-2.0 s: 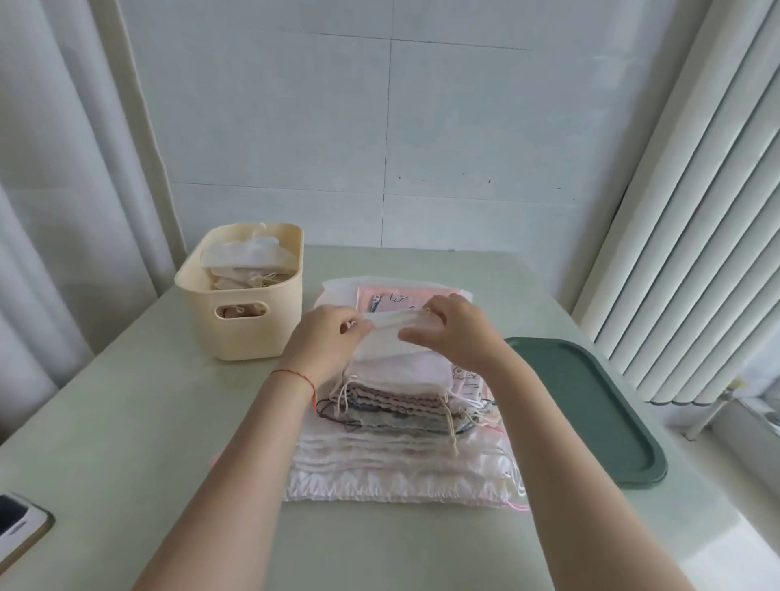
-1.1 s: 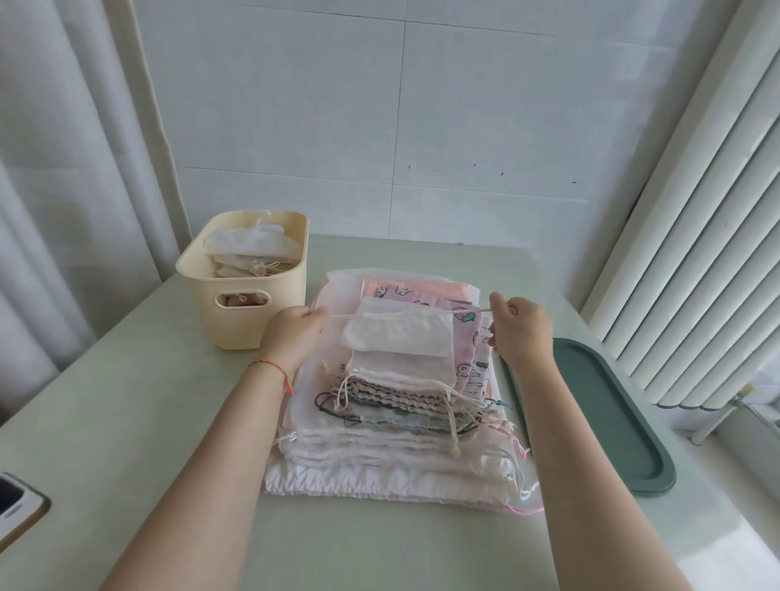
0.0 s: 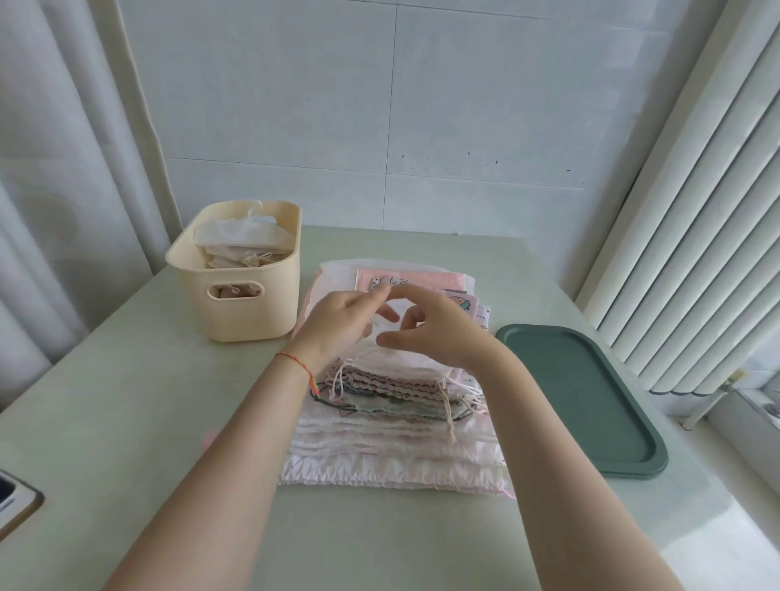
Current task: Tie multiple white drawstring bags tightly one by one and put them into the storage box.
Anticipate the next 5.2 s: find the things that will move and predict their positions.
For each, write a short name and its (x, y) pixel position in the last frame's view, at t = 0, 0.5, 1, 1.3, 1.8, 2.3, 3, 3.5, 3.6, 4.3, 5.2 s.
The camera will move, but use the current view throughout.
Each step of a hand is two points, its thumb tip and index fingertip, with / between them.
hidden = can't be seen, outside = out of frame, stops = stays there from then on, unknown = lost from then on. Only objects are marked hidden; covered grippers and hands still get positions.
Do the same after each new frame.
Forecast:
small white drawstring bag: (385, 331) (403, 332) (393, 324) (408, 328) (391, 327) (393, 334) (394, 340) (394, 341) (394, 341) (393, 342) (403, 333)
left hand: (387, 277)/(394, 319) (376, 311)/(386, 314) (364, 314)/(371, 324) (401, 333)/(403, 340) (387, 313)/(394, 328) (389, 323)/(389, 315) (392, 326)/(396, 313) (387, 309)/(386, 309) (388, 314)/(388, 310) (390, 317)/(389, 312) (383, 313)/(382, 316)
right hand: (377, 335)/(378, 303) (423, 279)/(421, 290) (416, 339)/(422, 345) (403, 293)/(407, 319) (394, 321)/(392, 310) (392, 327)/(399, 341) (398, 327)/(394, 298) (400, 323)/(395, 302) (396, 326)/(396, 303) (393, 329)/(398, 304) (434, 301)/(425, 318)

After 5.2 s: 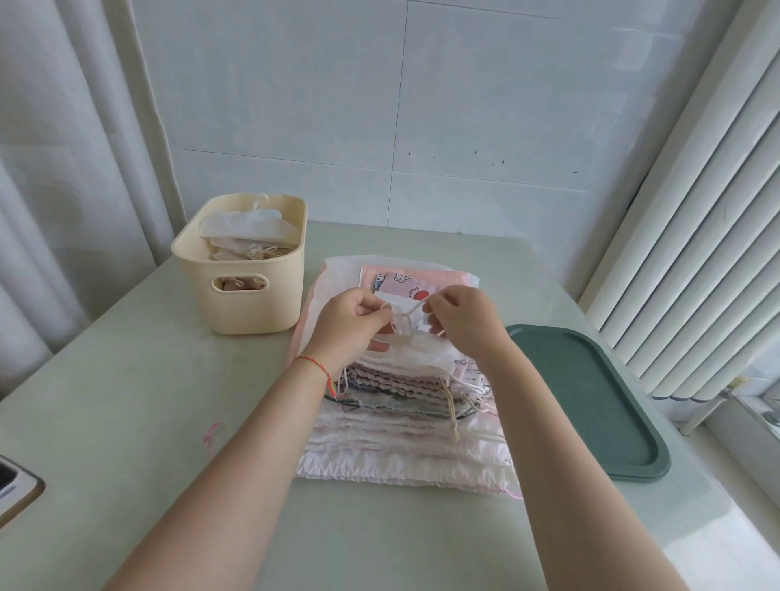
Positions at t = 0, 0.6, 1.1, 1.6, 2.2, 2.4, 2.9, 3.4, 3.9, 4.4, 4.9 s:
small white drawstring bag: (407, 330) (391, 324) (396, 324) (400, 324) (396, 327) (396, 327) (399, 333) (399, 339) stops
left hand: (388, 310)/(387, 313) (360, 304)/(361, 316) (371, 275)/(375, 313) (380, 295)/(386, 314) (389, 298)/(390, 314) (389, 311)/(376, 332) (386, 304)/(396, 322) (390, 313)/(393, 335) (394, 306)/(387, 298) (398, 308)/(372, 300) (390, 314)/(393, 318)
right hand: (440, 299)/(430, 316) (407, 321)/(414, 312) (422, 318)/(420, 321) (414, 310)/(413, 311) (409, 314)/(410, 320) (399, 313)/(419, 322) (404, 304)/(393, 298) (398, 321)/(395, 319) (392, 323)/(404, 308) (403, 315)/(401, 313) (402, 305)/(393, 303)

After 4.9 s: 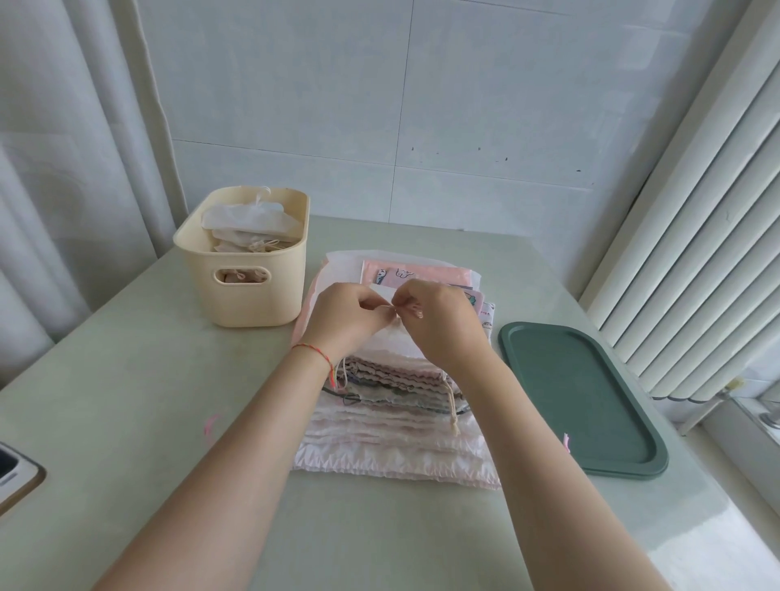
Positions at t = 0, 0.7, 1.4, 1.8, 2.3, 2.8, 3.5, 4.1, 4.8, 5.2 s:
small white drawstring bag: (395, 331) (406, 330) (409, 327) (411, 323) (403, 327) (399, 322) (394, 321) (403, 291) (217, 164) (219, 239)
left hand: (392, 309)/(394, 313) (397, 309)/(396, 292) (402, 311)/(391, 313) (385, 339)/(378, 337) (379, 312)/(382, 309) (360, 291)/(353, 303) (363, 317)/(340, 334) (383, 269)/(387, 267) (175, 232)/(171, 222) (189, 239)/(190, 230)
right hand: (404, 300)/(395, 298) (410, 316)/(413, 324) (416, 315)/(405, 311) (456, 290)/(446, 295) (428, 290)/(421, 294) (443, 323)/(442, 305) (432, 346)/(427, 318) (421, 290)/(416, 286) (246, 179)/(243, 172) (229, 246)/(252, 251)

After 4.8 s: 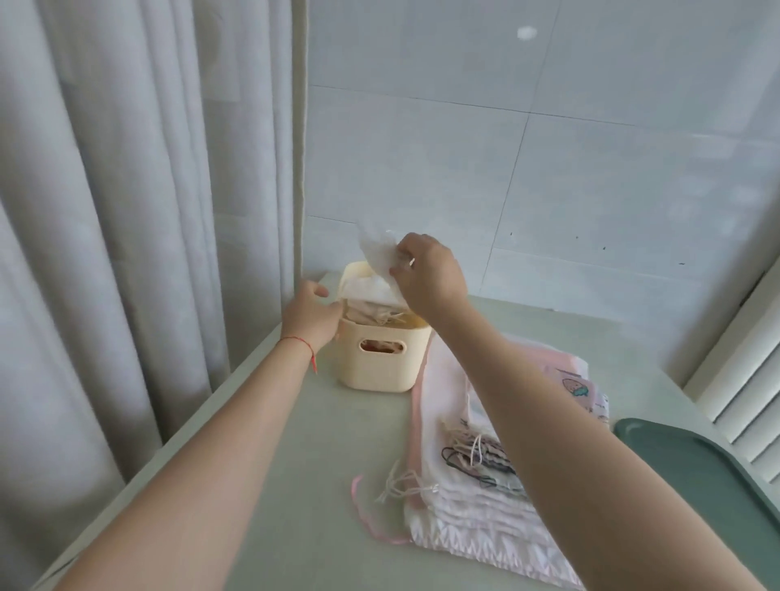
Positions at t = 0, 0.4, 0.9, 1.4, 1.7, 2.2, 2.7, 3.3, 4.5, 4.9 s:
small white drawstring bag: (381, 255) (363, 312) hidden hidden hidden hidden hidden hidden hidden hidden
small white drawstring bag: (481, 412) (481, 412) (481, 412) (513, 411) (494, 404) (500, 392) (507, 391) (503, 407) (519, 416) (501, 411)
left hand: (334, 305)/(327, 295) (346, 312)/(346, 305) (454, 340)/(456, 350) (549, 436)/(532, 417) (485, 394)/(489, 388) (470, 364)/(473, 373) (467, 345)/(475, 350) (460, 356)/(472, 369) (522, 390)/(528, 401) (501, 380)/(506, 388)
right hand: (403, 268)/(400, 261) (373, 319)/(387, 324) (481, 333)/(477, 348) (547, 427)/(551, 431) (557, 396)/(566, 415) (589, 366)/(588, 391) (629, 371)/(646, 388) (581, 377)/(579, 401) (585, 354)/(579, 359) (543, 422)/(536, 416)

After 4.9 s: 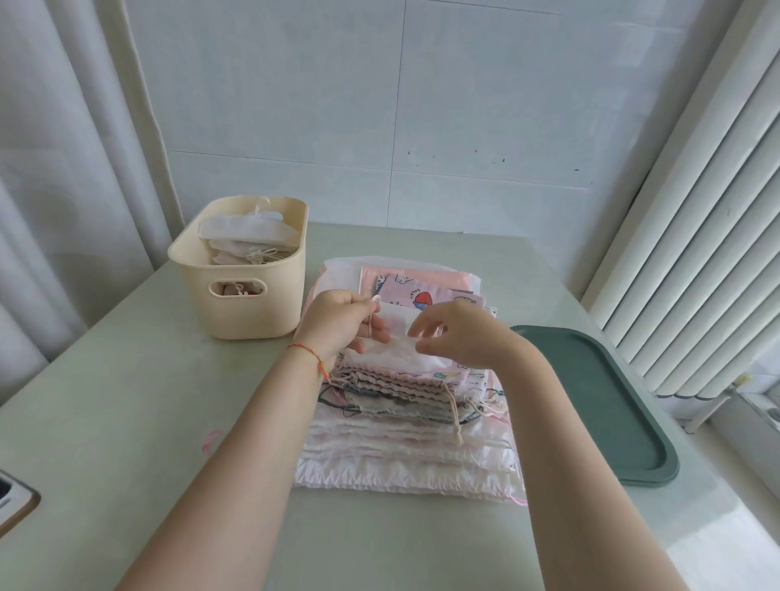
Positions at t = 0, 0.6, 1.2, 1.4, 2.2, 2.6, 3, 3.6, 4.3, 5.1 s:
small white drawstring bag: (400, 339) (417, 343) (402, 342) (394, 338) (397, 338) (403, 342) (402, 343) (403, 343) (410, 337) (409, 334)
left hand: (375, 306)/(379, 312) (419, 323)/(413, 333) (388, 297)/(399, 310) (384, 291)/(395, 302) (390, 308)/(394, 299) (400, 306)/(399, 301) (391, 305)/(391, 315) (393, 305)/(398, 309) (392, 311)/(387, 322) (394, 320)/(384, 331)
right hand: (416, 341)/(411, 337) (410, 279)/(404, 294) (415, 309)/(406, 307) (398, 308)/(403, 319) (407, 310)/(408, 293) (402, 312)/(405, 290) (425, 316)/(410, 301) (415, 335)/(393, 338) (436, 282)/(427, 289) (437, 307)/(439, 319)

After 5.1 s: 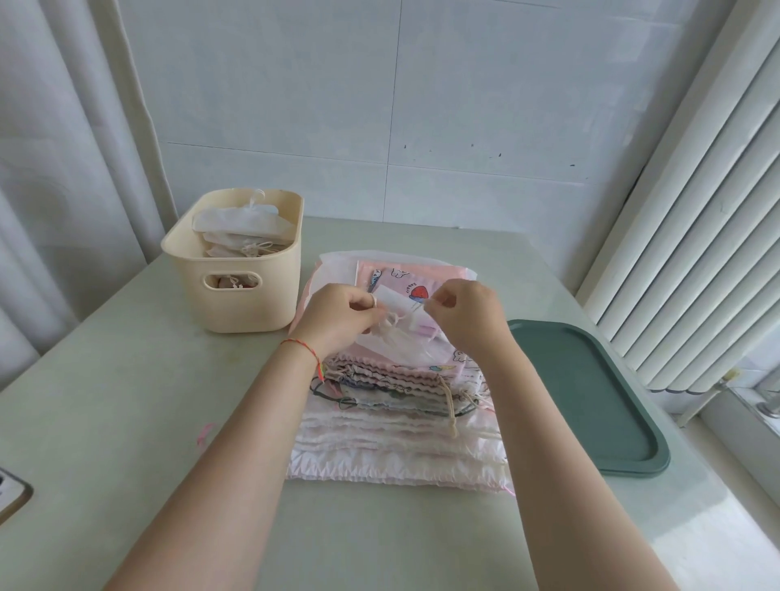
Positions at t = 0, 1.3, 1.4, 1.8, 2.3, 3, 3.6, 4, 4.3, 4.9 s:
left hand: (390, 313)/(380, 324) (344, 226)/(376, 279) (330, 229)/(376, 288) (395, 310)/(394, 326) (372, 285)/(380, 309) (395, 298)/(406, 309) (404, 312)/(388, 338) (381, 298)/(390, 313) (382, 305)/(392, 309) (391, 304)/(387, 305)
right hand: (433, 300)/(435, 313) (417, 310)/(417, 311) (415, 309)/(416, 311) (410, 305)/(411, 308) (408, 321)/(403, 323) (404, 323)/(400, 323) (414, 262)/(401, 253) (393, 310)/(393, 306) (413, 309)/(412, 306) (405, 311)/(399, 306)

